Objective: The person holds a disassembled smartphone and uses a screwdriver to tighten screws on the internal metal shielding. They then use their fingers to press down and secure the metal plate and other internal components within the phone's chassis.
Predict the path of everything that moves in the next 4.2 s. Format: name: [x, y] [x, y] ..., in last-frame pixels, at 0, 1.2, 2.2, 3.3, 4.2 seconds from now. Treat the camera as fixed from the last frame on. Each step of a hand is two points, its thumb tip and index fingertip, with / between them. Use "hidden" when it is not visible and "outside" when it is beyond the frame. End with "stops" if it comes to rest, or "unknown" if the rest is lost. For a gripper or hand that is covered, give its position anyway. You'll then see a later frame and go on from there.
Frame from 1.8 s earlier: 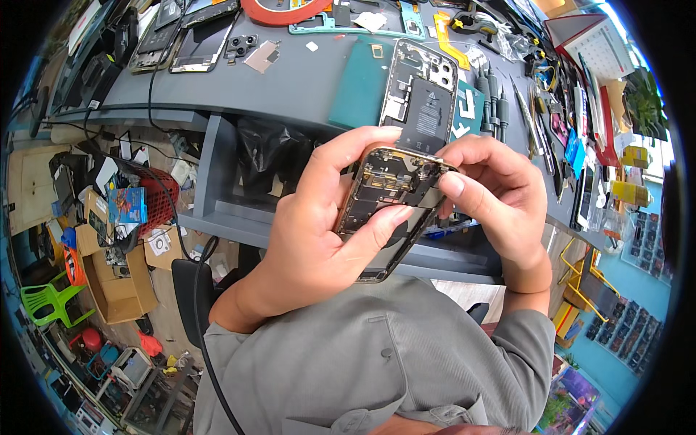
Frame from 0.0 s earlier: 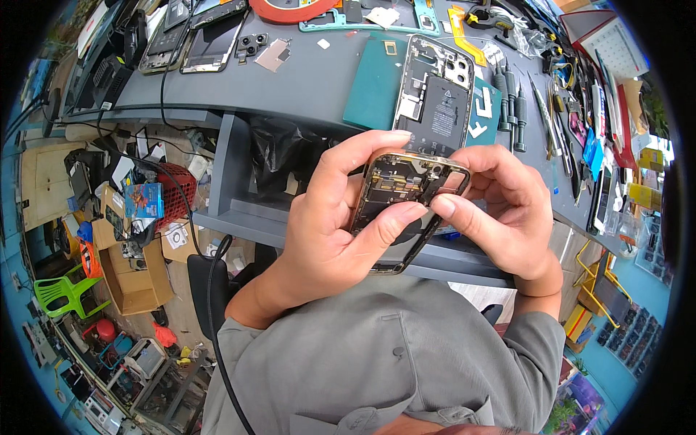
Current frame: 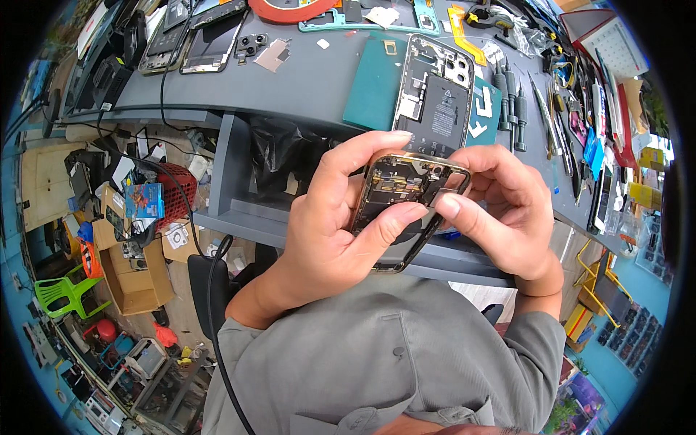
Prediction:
left hand: [413, 214]/[392, 128] [408, 198]/[394, 127] [408, 202]/[397, 128] [406, 209]/[396, 129] [404, 203]/[398, 126]
right hand: [442, 206]/[447, 172] [433, 200]/[436, 166] [432, 205]/[436, 165] [440, 209]/[441, 171] [451, 187]/[437, 168]

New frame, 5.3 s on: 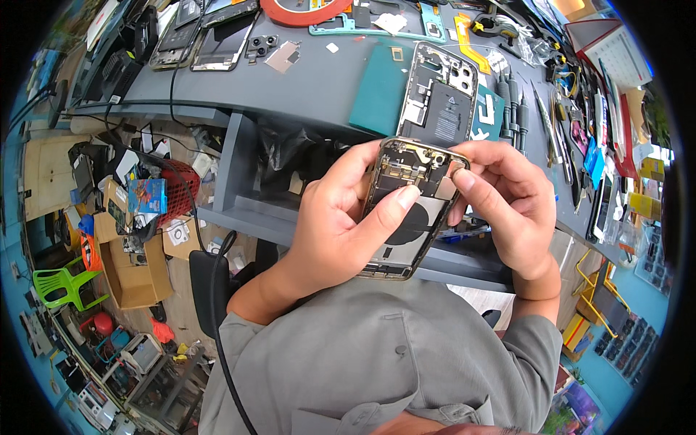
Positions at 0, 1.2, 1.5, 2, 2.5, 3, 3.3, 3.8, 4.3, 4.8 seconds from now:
gold-edged phone chassis with round charging coil: [411, 208] [399, 204] [347, 165] [345, 175] [347, 171] [355, 171] [357, 172] [357, 173] [355, 176] [347, 174]
left hand: [410, 194]/[408, 144] [382, 205]/[399, 170] [332, 162]/[348, 135] [329, 164]/[344, 143] [331, 160]/[347, 140] [339, 159]/[355, 148] [341, 159]/[359, 143] [341, 160]/[359, 143] [337, 161]/[355, 147] [323, 161]/[342, 143]
right hand: [464, 179]/[449, 157] [449, 172]/[437, 140] [461, 139]/[464, 143] [475, 157]/[476, 149] outside outside [380, 3]/outside [363, 12]/[361, 5] outside [551, 83]/[550, 75]

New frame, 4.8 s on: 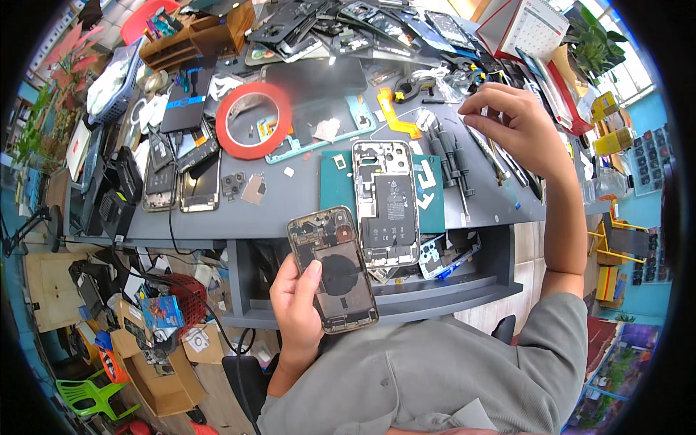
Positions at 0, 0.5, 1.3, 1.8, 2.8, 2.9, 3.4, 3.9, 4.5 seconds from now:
gold-edged phone chassis with round charging coil: [333, 269] [333, 267] [339, 266] [338, 265] [350, 283] [347, 285] [349, 286] [349, 292] [351, 293]
small silver metal shield plate: [326, 129] [326, 129] [326, 128] [322, 129] [363, 247] [364, 250] [364, 255] [367, 259] [368, 263]
left hand: [311, 265]/[321, 245] [313, 262]/[324, 243] [318, 257]/[332, 252] [318, 257]/[333, 248] [338, 273]/[341, 242] [337, 272]/[340, 242] [344, 269]/[342, 239] [350, 271]/[345, 245] [356, 274]/[346, 248]
right hand: [472, 119]/[470, 112] [474, 111]/[472, 102] [342, 132]/[347, 112] [337, 128]/[341, 108] [378, 231]/[370, 217] [381, 237]/[375, 225] [383, 245]/[373, 227] [386, 249]/[375, 232] [386, 255]/[372, 237]

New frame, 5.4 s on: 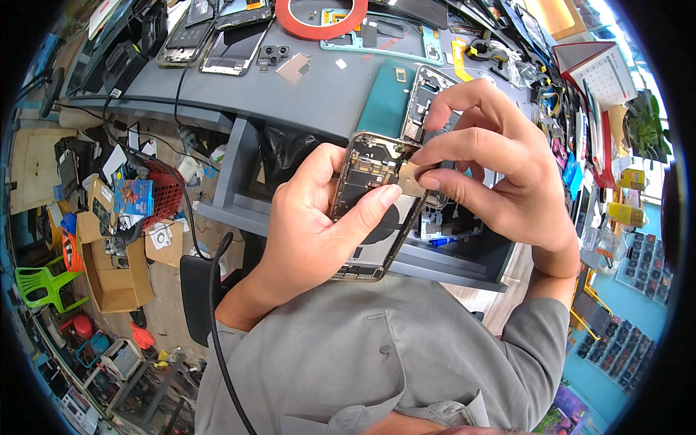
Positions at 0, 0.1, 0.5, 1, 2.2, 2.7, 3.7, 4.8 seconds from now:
gold-edged phone chassis with round charging coil: [373, 207] [373, 207] [375, 206] [375, 210] [381, 218] [377, 228] [379, 239] [378, 237]
small silver metal shield plate: [412, 179] [413, 180] [413, 177] [410, 180] [419, 189] [422, 208] [427, 219] [426, 211]
left hand: [385, 195]/[377, 166] [386, 195]/[377, 166] [385, 195]/[371, 168] [393, 199]/[374, 168] [402, 208]/[388, 169] [406, 223]/[399, 176] [411, 233]/[401, 184] [398, 199]/[400, 181]
right hand: [433, 183]/[430, 160] [434, 183]/[430, 162] [431, 182]/[436, 145] [431, 185]/[435, 160] [449, 192]/[429, 155] [447, 200]/[437, 184] [446, 206]/[445, 191] [438, 193]/[442, 184]

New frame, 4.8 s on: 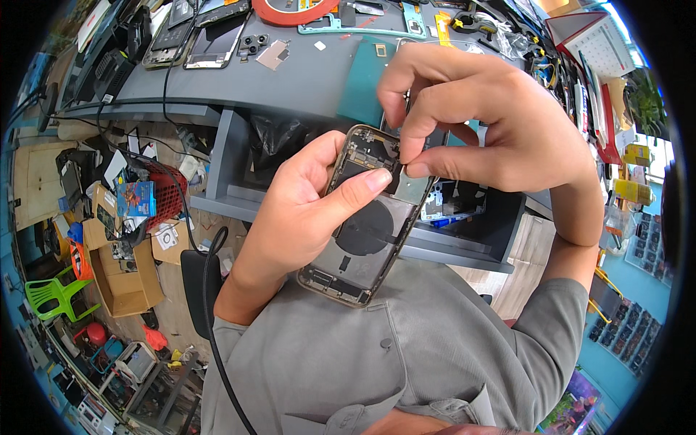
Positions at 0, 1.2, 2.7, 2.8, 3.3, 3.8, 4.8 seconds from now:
gold-edged phone chassis with round charging coil: [367, 215] [365, 217] [344, 173] [335, 159] [327, 143] [331, 147] [338, 141]
small silver metal shield plate: [413, 185] [416, 189] [373, 132] [362, 117] [344, 100] [354, 104] [367, 98]
black precision screwdriver: hidden hidden hidden hidden [504, 111] [501, 121] [514, 100]
left hand: [383, 174]/[387, 156] [385, 178]/[386, 157] [360, 141]/[352, 117] [352, 127]/[341, 105] [337, 108]/[315, 81] [347, 110]/[326, 77] [357, 107]/[338, 62]
right hand: [426, 165]/[428, 154] [426, 174]/[429, 160] [411, 126]/[409, 109] [449, 103]/[447, 93] [526, 122]/[522, 107] [519, 141]/[509, 119] [518, 107]/[516, 81]

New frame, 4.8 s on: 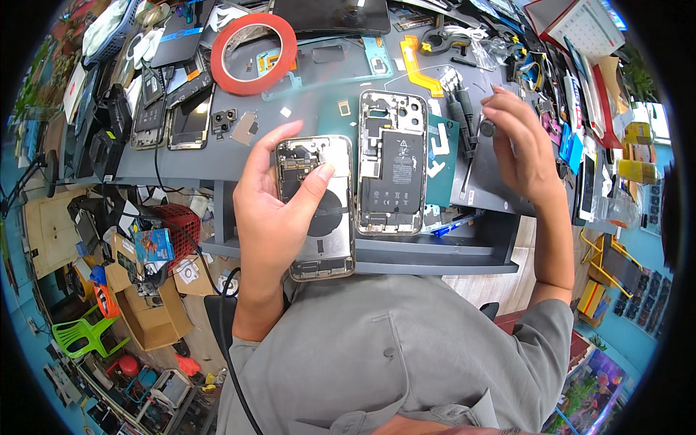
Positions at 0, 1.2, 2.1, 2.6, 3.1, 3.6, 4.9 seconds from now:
black precision screwdriver: [489, 122] [467, 30] [379, 46] [379, 47] [378, 46] [385, 93] [387, 107]
left hand: [327, 170]/[302, 126] [330, 171]/[315, 141] [336, 186]/[314, 146] unknown
right hand: [497, 125]/[489, 103] [496, 18]/[468, 2] [375, 55]/[387, 22] [374, 55]/[384, 21] [376, 54]/[386, 20] [388, 100]/[404, 48] [389, 120]/[400, 67]

